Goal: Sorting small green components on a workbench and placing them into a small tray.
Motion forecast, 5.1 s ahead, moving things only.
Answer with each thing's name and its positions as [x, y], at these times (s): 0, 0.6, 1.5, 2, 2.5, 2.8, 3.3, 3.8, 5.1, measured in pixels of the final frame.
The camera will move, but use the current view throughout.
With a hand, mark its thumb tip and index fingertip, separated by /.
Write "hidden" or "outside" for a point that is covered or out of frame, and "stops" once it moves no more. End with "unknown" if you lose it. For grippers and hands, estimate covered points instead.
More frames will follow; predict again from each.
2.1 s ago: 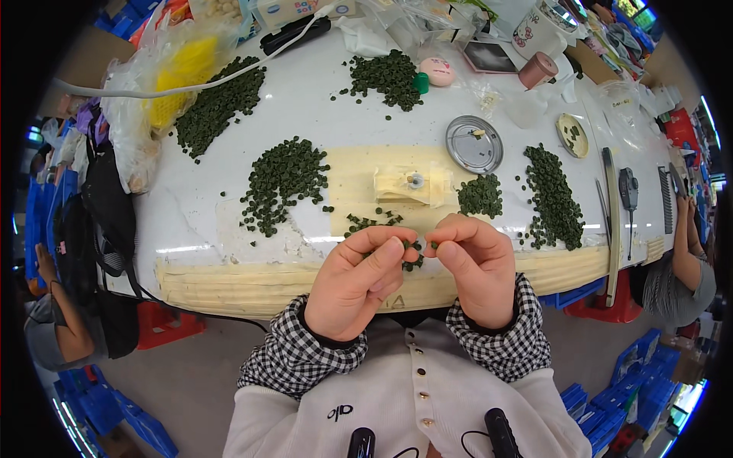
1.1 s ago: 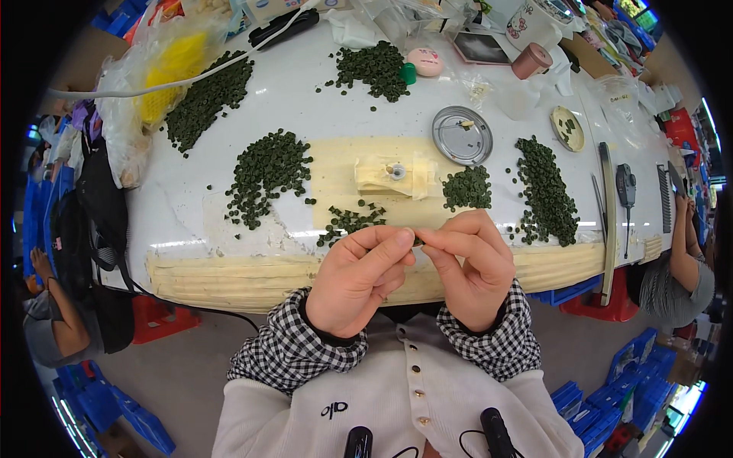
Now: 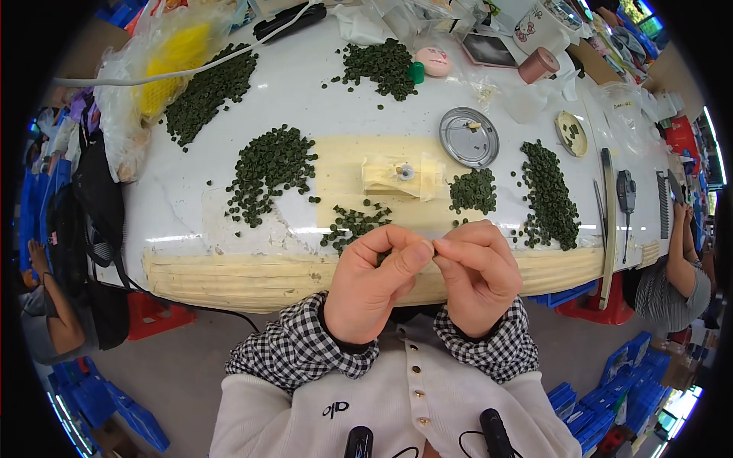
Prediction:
needle applicator with tan handle: [402, 171] [402, 171] [402, 171] [395, 169] [416, 203] [408, 205] [421, 160] [402, 163] [402, 163]
small green component: hidden [408, 241] [394, 233] [387, 219] [388, 220] [388, 221] [388, 221] [385, 219] hidden
small green disc: hidden [413, 241] [397, 233] [390, 219] [391, 220] [391, 221] [391, 221] [388, 219] hidden
left hand: [417, 244]/[423, 250] [397, 253]/[399, 229] [382, 242]/[388, 220] [376, 229]/[378, 208] [377, 230]/[379, 209] unknown
right hand: [434, 254]/[437, 238] [420, 257]/[421, 225] [412, 260]/[405, 228] [411, 174]/[415, 160] [419, 197]/[422, 187] [407, 203]/[415, 193] [431, 160]/[438, 154] [424, 223]/[420, 199] [454, 240]/[458, 231]

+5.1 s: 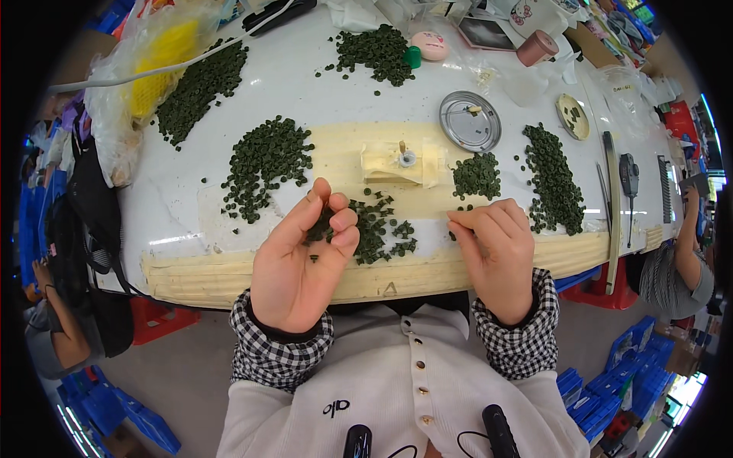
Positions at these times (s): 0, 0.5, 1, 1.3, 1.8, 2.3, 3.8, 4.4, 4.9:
small green component: hidden hidden hidden hidden [375, 219] [389, 228] [410, 244] stops
small green disc: hidden hidden hidden hidden [445, 227] [431, 236] [415, 246] stops
left hand: [312, 199]/[324, 185] [326, 214]/[344, 183] [331, 209]/[365, 194] [346, 205]/[382, 196] [356, 222]/[377, 201] [371, 229]/[389, 211] [399, 253]/[399, 240] [398, 251]/[403, 239] [401, 253]/[404, 235]
right hand: [459, 227]/[462, 218] [461, 226]/[461, 214] [456, 229]/[456, 216] [456, 230]/[453, 215] [451, 231]/[457, 222] [435, 246]/[427, 226] [435, 264]/[425, 245] [424, 253]/[425, 237] [424, 251]/[428, 233]

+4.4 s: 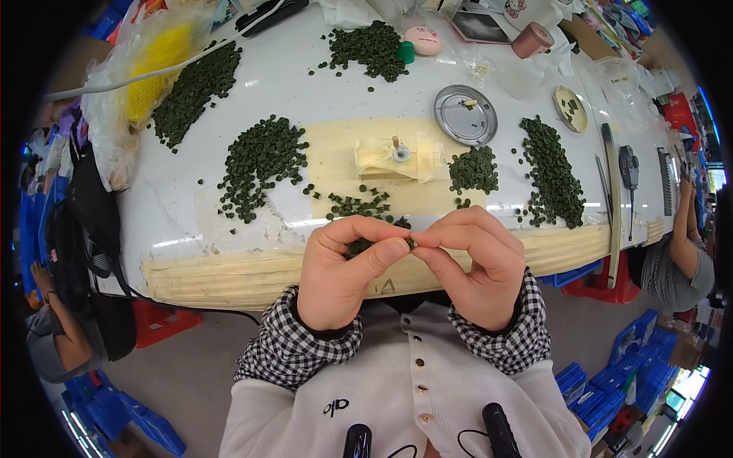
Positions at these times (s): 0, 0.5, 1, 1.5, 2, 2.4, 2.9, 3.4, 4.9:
needle applicator with tan handle: [396, 143] [396, 143] [396, 143] [396, 143] [396, 143] [394, 140] [405, 189] [397, 190] [399, 142]
small green component: [409, 243] [410, 240] [404, 232] [403, 233] [383, 213] [382, 198] [384, 200] [382, 202] [381, 205]
small green disc: [413, 244] [414, 240] [407, 232] [406, 233] [387, 213] [386, 198] [388, 200] [385, 202] [385, 205]
left hand: [395, 247]/[400, 235] [398, 249]/[401, 230] [393, 244]/[394, 225] [393, 242]/[396, 227] [377, 222]/[377, 204] [372, 209]/[372, 193] [375, 212]/[374, 196] stops
right hand: [422, 249]/[422, 232] [422, 246]/[425, 228] [418, 250]/[414, 226] [417, 252]/[409, 229] [436, 202]/[440, 164] [408, 150]/[413, 136] [405, 184]/[416, 172] [400, 184]/[412, 172] [408, 232]/[391, 200]

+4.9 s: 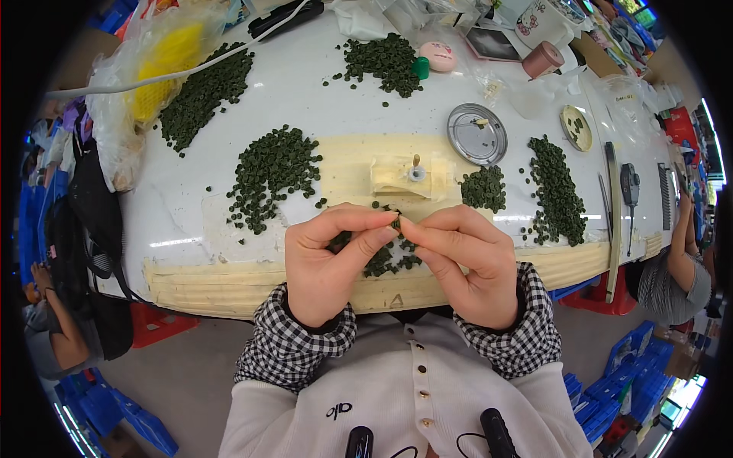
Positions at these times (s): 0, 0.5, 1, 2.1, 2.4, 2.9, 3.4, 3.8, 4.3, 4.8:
small green component: [395, 223] [378, 234] hidden hidden hidden hidden hidden hidden hidden hidden
small green disc: [399, 223] [381, 235] hidden hidden hidden hidden hidden hidden hidden hidden
small green component: hidden hidden hidden hidden [395, 240] [398, 246] [405, 249] [414, 261] [427, 268] [427, 275]
small green disc: hidden [455, 251] hidden [448, 253] [459, 256] [444, 263] [447, 267] [449, 265] [437, 267] [433, 276]
left hand: [386, 233]/[390, 216] [373, 241]/[372, 228] [320, 217]/[337, 198] [371, 240]/[395, 224] [379, 240]/[403, 224] [382, 244]/[402, 233] [392, 254]/[404, 237] [400, 271]/[408, 250] [418, 282]/[417, 262] [418, 284]/[417, 268]
right hand: [421, 251]/[407, 220] [457, 238]/[455, 224] [458, 257]/[464, 248] [456, 258]/[458, 246] [460, 264]/[456, 247] [448, 269]/[439, 251] [452, 271]/[444, 254] [450, 273]/[446, 255] [435, 277]/[435, 257] [432, 282]/[430, 263]

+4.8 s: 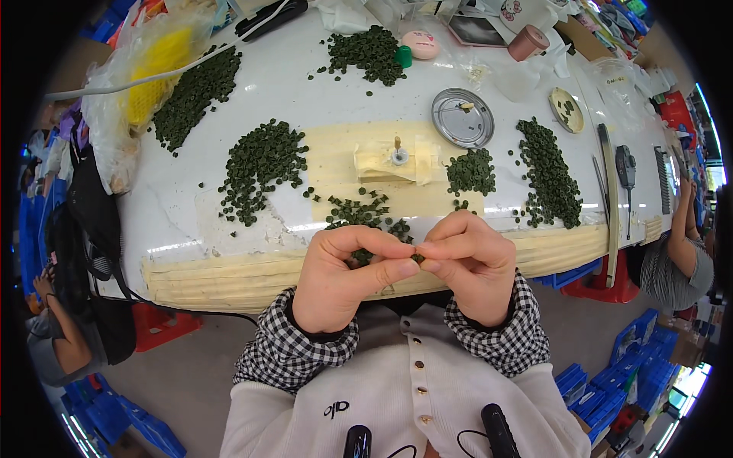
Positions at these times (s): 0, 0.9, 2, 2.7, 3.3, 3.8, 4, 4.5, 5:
needle applicator with tan handle: [397, 144] [397, 144] [397, 144] [396, 144] [407, 186] [396, 192] [394, 191] [396, 145] [394, 146]
small green component: [415, 259] [402, 229] [391, 227] [382, 217] stops
small green disc: [420, 259] [406, 229] [394, 227] [386, 217] stops
left hand: [406, 268]/[405, 253] [387, 243]/[386, 220] [379, 239]/[378, 221] [374, 230]/[369, 210] [376, 229]/[372, 209] unknown
right hand: [421, 267]/[417, 246] [420, 259]/[411, 226] [414, 257]/[402, 223] [413, 150]/[418, 141] [415, 186]/[413, 177] [398, 196]/[402, 187] [401, 194]/[403, 185] [413, 151]/[417, 137] [412, 246]/[398, 211]

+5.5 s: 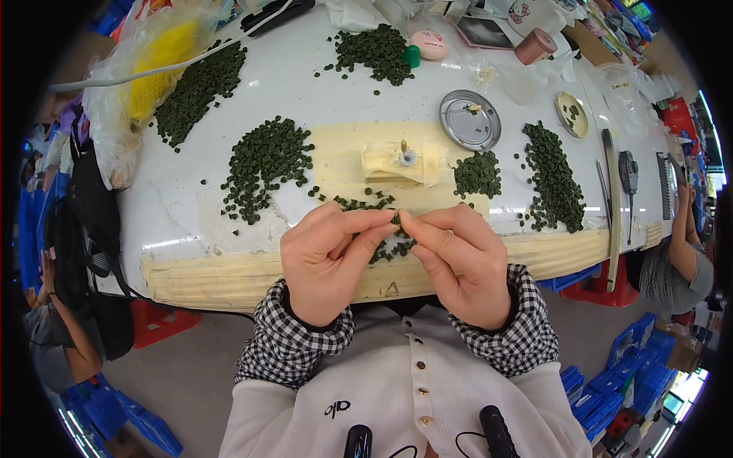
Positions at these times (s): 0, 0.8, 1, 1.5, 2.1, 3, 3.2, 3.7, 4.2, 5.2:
small green component: hidden hidden hidden hidden [377, 228] [405, 249] [412, 250] [408, 243] [406, 233] [404, 232]
small green disc: hidden hidden hidden hidden [442, 235] [436, 248] [421, 251] [411, 244] [410, 233] [407, 232]
left hand: [382, 230]/[382, 212] [332, 218]/[334, 206] [289, 200]/[304, 185] [308, 209]/[342, 196] [355, 219]/[387, 214] [395, 260]/[399, 236] [400, 264]/[401, 241] [402, 253]/[398, 236] [401, 246]/[399, 228] [386, 242]/[392, 220]
right hand: [419, 248]/[411, 214] [458, 243]/[463, 227] [459, 245]/[464, 233] [452, 236]/[461, 229] [446, 247]/[446, 230] [439, 254]/[433, 236] [426, 255]/[422, 237] [420, 261]/[416, 233] stops

